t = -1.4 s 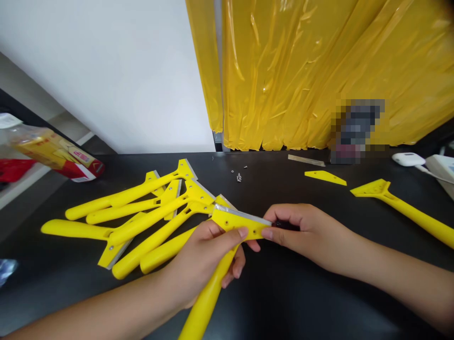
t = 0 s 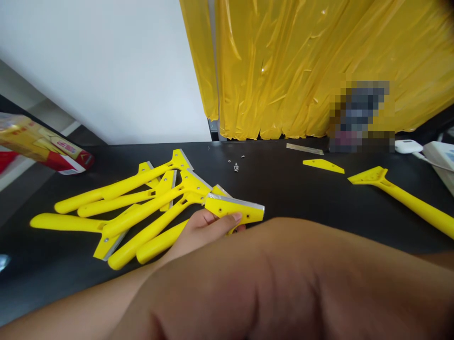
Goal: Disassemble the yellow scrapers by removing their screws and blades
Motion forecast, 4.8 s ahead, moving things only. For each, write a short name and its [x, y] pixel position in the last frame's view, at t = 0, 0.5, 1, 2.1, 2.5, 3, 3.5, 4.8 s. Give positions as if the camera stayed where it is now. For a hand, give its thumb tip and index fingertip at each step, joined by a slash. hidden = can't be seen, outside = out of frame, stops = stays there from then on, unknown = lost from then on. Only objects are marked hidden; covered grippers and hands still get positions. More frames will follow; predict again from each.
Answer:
yellow scraper with blade: [228, 217] [216, 254] [217, 248] [216, 249] [213, 248] [213, 246] [214, 251] [218, 257]
small dark-handled screwdriver: hidden [287, 165] [271, 150] [273, 152] [288, 157] [283, 177] [285, 188] [282, 219]
small silver screw: hidden hidden hidden [243, 160] [247, 181] [240, 205] [240, 210] [241, 220]
left hand: [241, 212]/[240, 228] [241, 210]/[238, 235] [240, 211]/[240, 240] [237, 208]/[238, 233] [235, 202]/[235, 222] [233, 204]/[235, 227] [235, 206]/[236, 230] [240, 212]/[243, 243]

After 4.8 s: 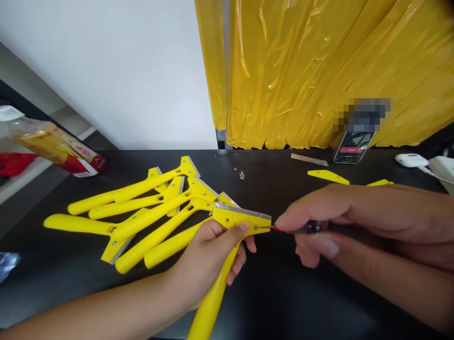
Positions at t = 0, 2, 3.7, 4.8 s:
yellow scraper with blade: [226, 264] [224, 268] [227, 264] [243, 276]
small dark-handled screwdriver: [294, 229] [297, 251] [311, 234] [271, 189]
small silver screw: [255, 228] [259, 232] [258, 225] [287, 256]
left hand: [248, 220]/[250, 252] [251, 224]/[242, 269] [247, 218]/[256, 243] [266, 236]/[265, 244]
right hand: [310, 269]/[292, 247] [306, 269]/[299, 279] [311, 246]/[306, 238] [256, 192]/[254, 183]

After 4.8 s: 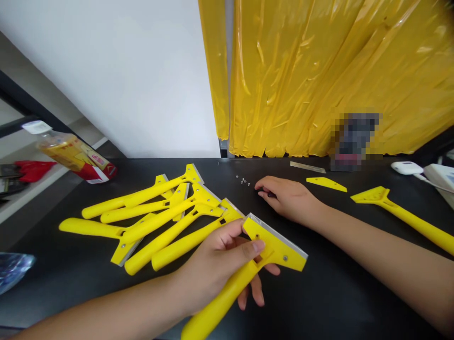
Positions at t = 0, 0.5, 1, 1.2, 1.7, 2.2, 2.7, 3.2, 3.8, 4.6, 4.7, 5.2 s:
yellow scraper with blade: [245, 276] [246, 270] [239, 256] [239, 257] [241, 263] [240, 261] [241, 268] [242, 264] [242, 264] [241, 260] stops
small dark-handled screwdriver: [272, 195] [291, 218] [284, 225] [288, 230] [287, 226] [283, 214] [292, 186] [283, 194] [281, 193] [313, 219] [313, 221] [313, 228]
small silver screw: [286, 258] [289, 257] [279, 237] [278, 237] [277, 240] [278, 240] [282, 251] [282, 248] [281, 247] [279, 242] stops
small silver screw: [248, 184] [248, 184] [248, 184] [248, 184] [248, 184] [248, 184] [248, 184] [248, 184] [252, 191] [257, 219] [255, 223] [254, 224]
left hand: [266, 238]/[266, 246] [263, 235]/[265, 256] [256, 221]/[261, 243] [258, 221]/[261, 238] [260, 228]/[257, 237] [256, 223]/[258, 234] [259, 230]/[261, 238] [261, 229]/[259, 236] [261, 230]/[259, 237] [255, 223]/[258, 236] stops
right hand: [257, 198]/[255, 189] [259, 220]/[265, 223] [259, 203]/[257, 222] [259, 210]/[257, 223] [254, 222]/[262, 225] [257, 204]/[259, 212] [304, 165]/[289, 179] [278, 194]/[279, 197] [277, 193]/[277, 194] [306, 226]/[304, 221] [305, 229]/[302, 224] [308, 238]/[300, 231]

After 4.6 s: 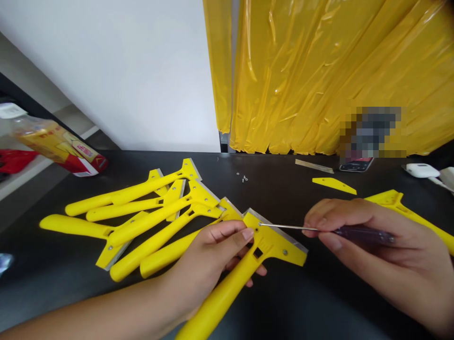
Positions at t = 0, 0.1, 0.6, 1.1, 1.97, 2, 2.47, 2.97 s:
yellow scraper with blade: [240, 272] [241, 272] [242, 272] [241, 273] [242, 274] [242, 275] [244, 284] [240, 281]
small dark-handled screwdriver: [330, 231] [330, 234] [330, 243] [327, 255] [331, 250] [331, 250] [318, 257] [300, 267]
small silver screw: [285, 252] [285, 252] [285, 251] [286, 253] [286, 255] [287, 255] [289, 262] hidden
small silver screw: [260, 224] [257, 227] [257, 229] [256, 232] [258, 233] [258, 234] [253, 244] [244, 263]
left hand: [259, 230]/[261, 243] [258, 230]/[259, 244] [258, 229]/[258, 243] [259, 231]/[260, 245] [259, 231]/[263, 245] [259, 232]/[263, 245] [265, 240]/[268, 254] [259, 234]/[262, 250]
right hand: [320, 239]/[320, 234] [318, 241]/[317, 237] [322, 252]/[316, 247] [323, 266]/[307, 260] [326, 260]/[317, 255] [326, 261]/[318, 254] unknown

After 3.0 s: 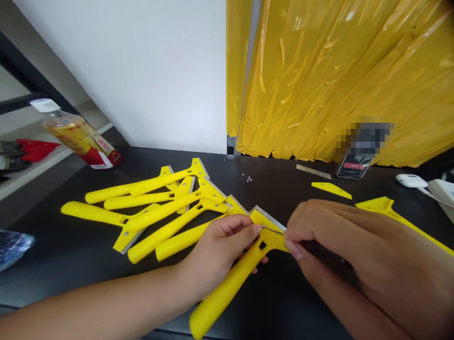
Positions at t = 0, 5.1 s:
right hand: [295, 239]/[306, 269] [312, 244]/[288, 254]

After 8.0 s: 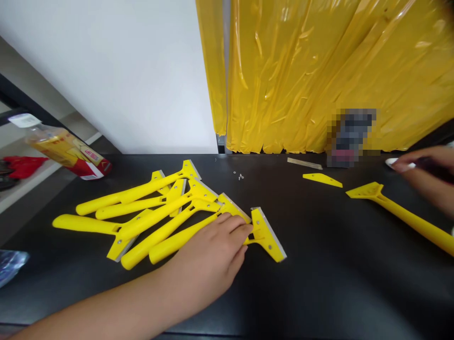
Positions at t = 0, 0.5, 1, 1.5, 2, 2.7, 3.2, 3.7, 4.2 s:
small dark-handled screwdriver: hidden [355, 205] [319, 188] [311, 186] [308, 188] [311, 188] [289, 224] [289, 231] [290, 234]
yellow scraper body: [402, 212] [347, 222] [229, 244] [240, 260] [241, 263] [242, 274] [245, 271] [242, 273] [245, 277]
metal scraper blade: [305, 163] [305, 163] [305, 163] [292, 171] [281, 183] [284, 189] [263, 229] [261, 233] [263, 237]
yellow plastic cover plate: [323, 178] [323, 178] [312, 184] [303, 189] [298, 203] stops
small silver screw: [270, 246] [268, 242] [265, 237] hidden hidden hidden hidden hidden hidden
left hand: [245, 246]/[256, 236] [267, 272]/[275, 228] [233, 206]/[255, 248] [246, 218]/[254, 260] [261, 230]/[262, 231] [266, 235]/[261, 236] [270, 240]/[267, 242] [266, 238]/[265, 247] [264, 237]/[260, 251]

